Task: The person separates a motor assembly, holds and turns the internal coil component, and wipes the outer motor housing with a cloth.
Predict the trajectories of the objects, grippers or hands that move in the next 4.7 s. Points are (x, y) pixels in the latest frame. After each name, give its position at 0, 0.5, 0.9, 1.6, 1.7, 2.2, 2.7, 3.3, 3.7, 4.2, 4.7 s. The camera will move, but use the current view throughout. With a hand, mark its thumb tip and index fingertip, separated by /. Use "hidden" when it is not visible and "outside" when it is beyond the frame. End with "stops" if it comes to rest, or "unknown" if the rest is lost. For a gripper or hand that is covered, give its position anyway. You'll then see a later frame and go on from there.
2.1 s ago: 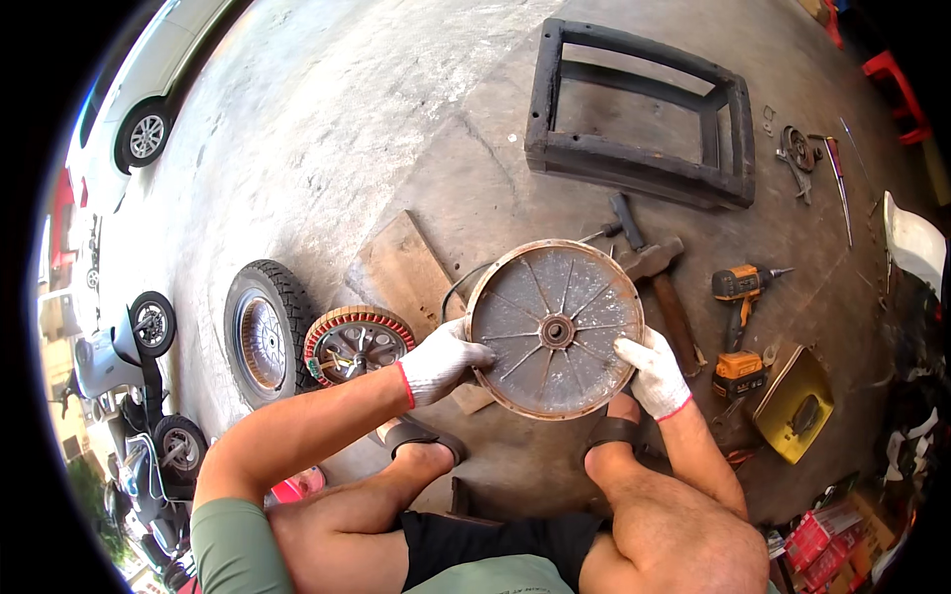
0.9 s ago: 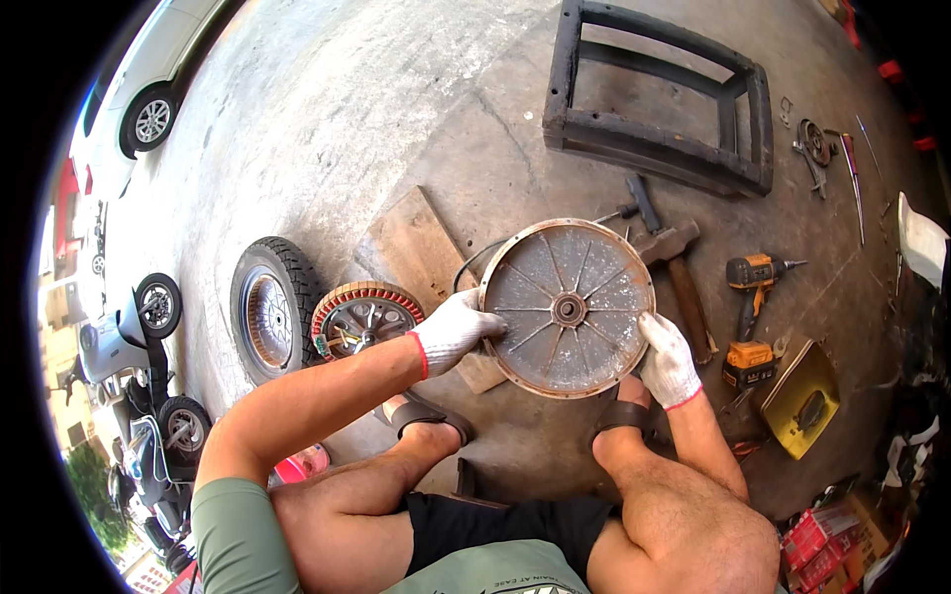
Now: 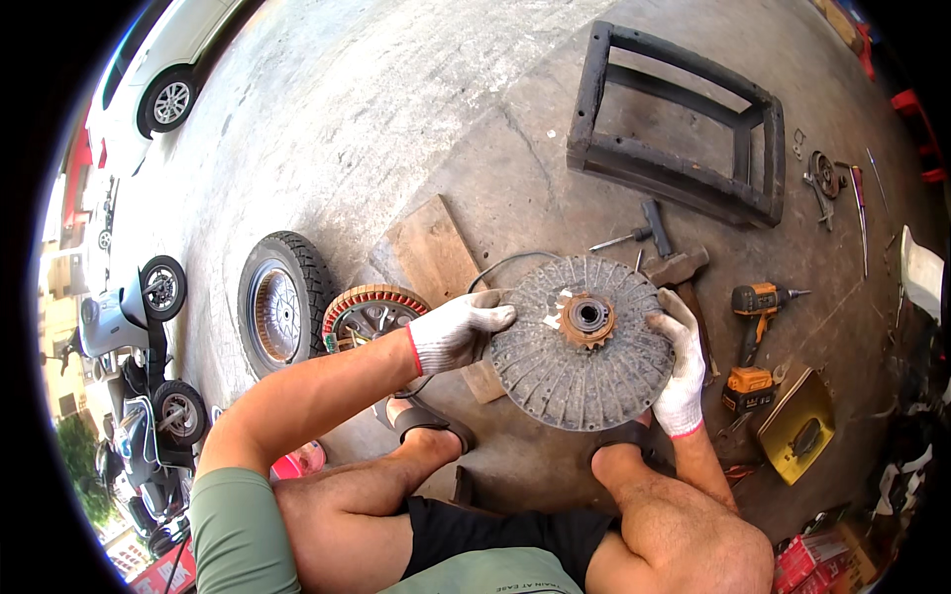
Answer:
round ribbed metal motor cover: (582, 342) (569, 323) (566, 317) (572, 346) (571, 349) (562, 349) (568, 341) (580, 315) (583, 317) (571, 332) (555, 332)
left hand: (519, 309)/(537, 303) (514, 315)/(522, 290) (512, 314)/(519, 291) (516, 323)/(523, 312) (516, 326)/(524, 319) (510, 321)/(510, 316) (516, 325)/(505, 308) (528, 334)/(521, 302) (527, 340)/(519, 310) (524, 329)/(513, 303) (526, 318)/(519, 308)
right hand: (639, 355)/(656, 318) (646, 346)/(655, 304) (648, 350)/(653, 303) (654, 352)/(651, 307) (653, 353)/(649, 310) (658, 342)/(643, 327) (651, 345)/(648, 328) (650, 339)/(655, 325) (652, 339)/(659, 327) (644, 344)/(645, 323) (633, 341)/(633, 321)

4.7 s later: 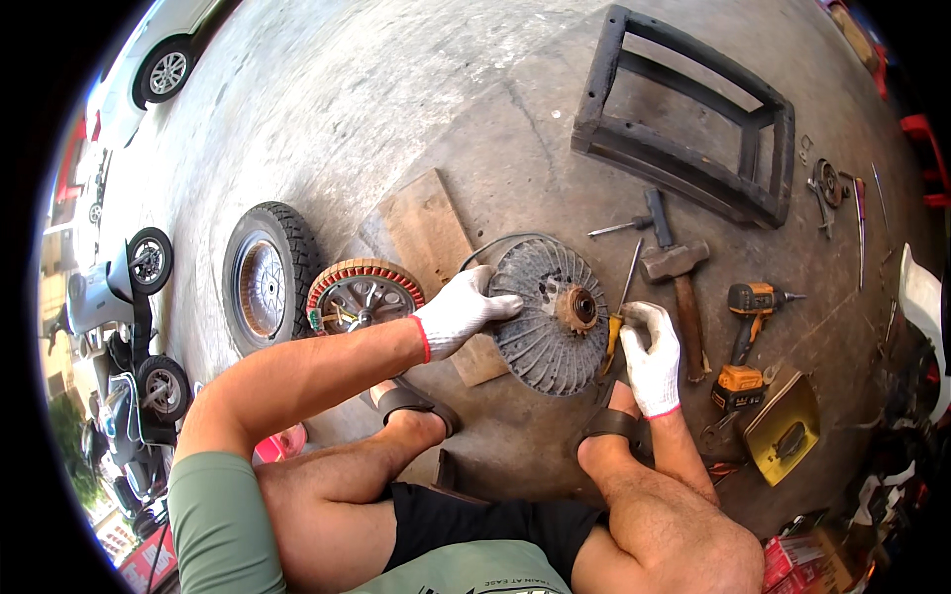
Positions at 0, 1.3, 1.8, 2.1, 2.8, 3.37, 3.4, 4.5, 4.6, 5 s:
round ribbed metal motor cover: (550, 316) (540, 311) (553, 317) (530, 305) (423, 199) (177, 535) (156, 467) (360, 174) (361, 177) (376, 184)
left hand: (521, 300)/(514, 289) (504, 309)/(507, 288) (520, 309)/(531, 289) (490, 297)/(505, 274) (326, 229)/(349, 160) (136, 468)/(138, 279) (144, 430)/(167, 255) (296, 244)/(306, 180) (294, 248)/(303, 182) (295, 249)/(312, 189)
right hand: (630, 331)/(631, 310) (647, 354)/(651, 345) (641, 476)/(645, 470) (599, 496)/(599, 490) (623, 476)/(620, 471) unknown

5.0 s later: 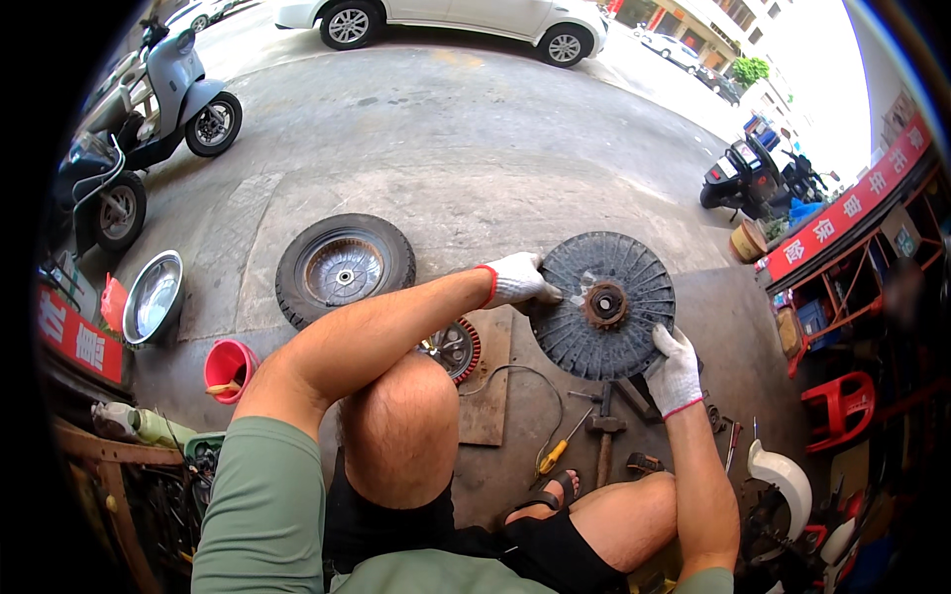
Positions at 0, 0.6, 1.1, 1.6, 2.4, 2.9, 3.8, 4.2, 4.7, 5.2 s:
round ribbed metal motor cover: (602, 306) (612, 319) (591, 306) (599, 314) (619, 294) (663, 312) (628, 344) (621, 359) (619, 348) (590, 339)
black cloth: hidden (242, 548) (243, 545) (243, 543) (365, 183) hidden hidden hidden hidden (676, 340)
left hand: (562, 298)/(553, 283) (478, 193)/(482, 186) (208, 461)/(207, 455) (220, 531)/(214, 527) (296, 173)/(305, 164) (587, 286)/(592, 284) (570, 328)/(591, 326) (576, 333)/(595, 330) (568, 328)/(588, 325) (546, 342)/(564, 333)
right hand: (658, 325)/(651, 309) (660, 305)/(656, 301) (637, 289)/(632, 286) (646, 300)/(641, 292) (659, 301)/(653, 294) (687, 312)/(687, 301) (646, 340)/(653, 310) (609, 354)/(616, 317) (628, 347)/(629, 322) (683, 325)/(661, 318)

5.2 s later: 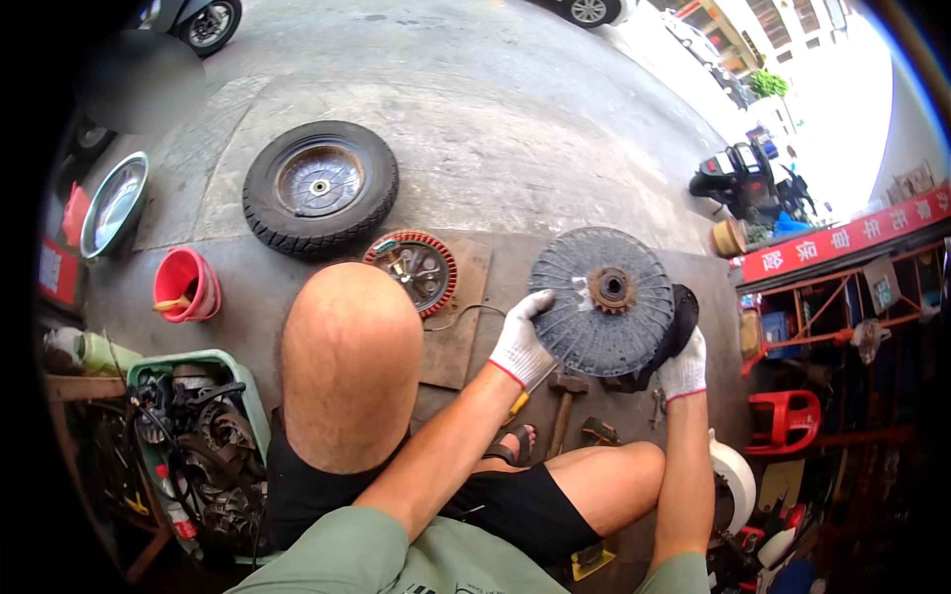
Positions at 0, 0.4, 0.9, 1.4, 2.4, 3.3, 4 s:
round ribbed metal motor cover: (600, 301) (622, 342) (613, 322) (603, 317) (611, 308) (604, 338) (604, 338)
black cloth: (678, 324) (686, 348) (677, 324) (640, 306) (645, 312) (673, 338) (672, 335)
left hand: (553, 294)/(572, 289) (569, 318)/(587, 313) (582, 314)/(588, 304) (582, 311)/(586, 303) (585, 316)/(589, 300) (559, 328)/(571, 323) (560, 329)/(571, 321)
right hand: (690, 310)/(668, 298) (697, 330)/(693, 318) (690, 326)/(700, 311) (633, 335)/(641, 321) (647, 307)/(658, 306) (677, 326)/(679, 315) (676, 326)/(679, 314)

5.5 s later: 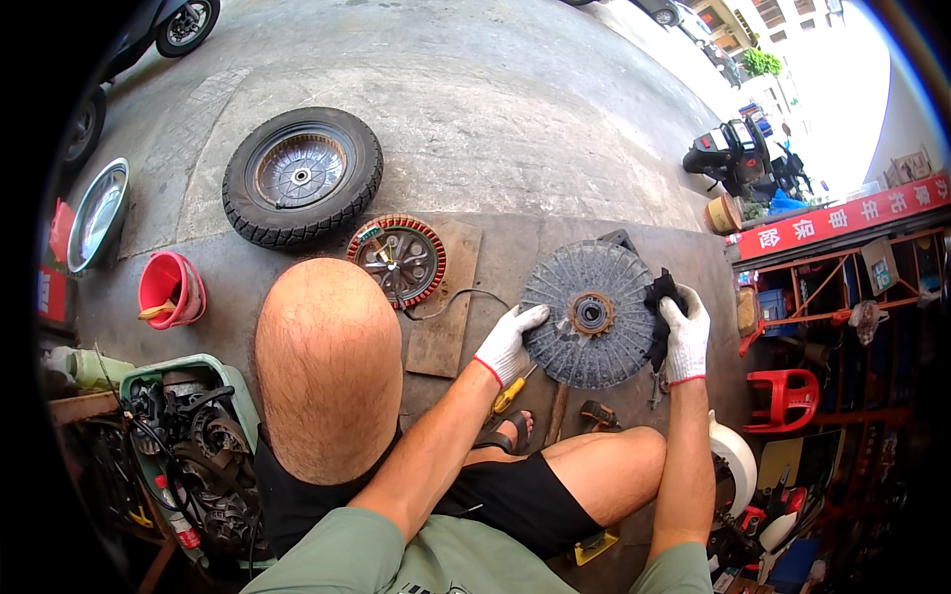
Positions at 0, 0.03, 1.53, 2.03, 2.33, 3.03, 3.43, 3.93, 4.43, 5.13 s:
round ribbed metal motor cover: (590, 315) (590, 315) (587, 337) (592, 304) (589, 301) (587, 283) (588, 284) (595, 301) (593, 308) (592, 310)
black cloth: (661, 309) (661, 309) (654, 328) (667, 316) (647, 303) (624, 290) (625, 296) (671, 309) (663, 315) (660, 315)
left hand: (547, 308)/(551, 297) (546, 308)/(551, 297) (553, 308)/(561, 294) (551, 293)/(561, 283) (558, 293)/(565, 281) (574, 286)/(570, 274) (576, 286)/(573, 273) (564, 291)/(566, 279) (551, 300)/(554, 289) (553, 303)/(545, 289)
right hand: (664, 301)/(666, 287) (665, 301)/(666, 287) (650, 308)/(651, 292) (676, 296)/(676, 287) (658, 291)/(665, 278) (631, 289)/(640, 284) (631, 291)/(640, 285) (682, 290)/(686, 288) (668, 299)/(672, 289) (665, 301)/(668, 290)

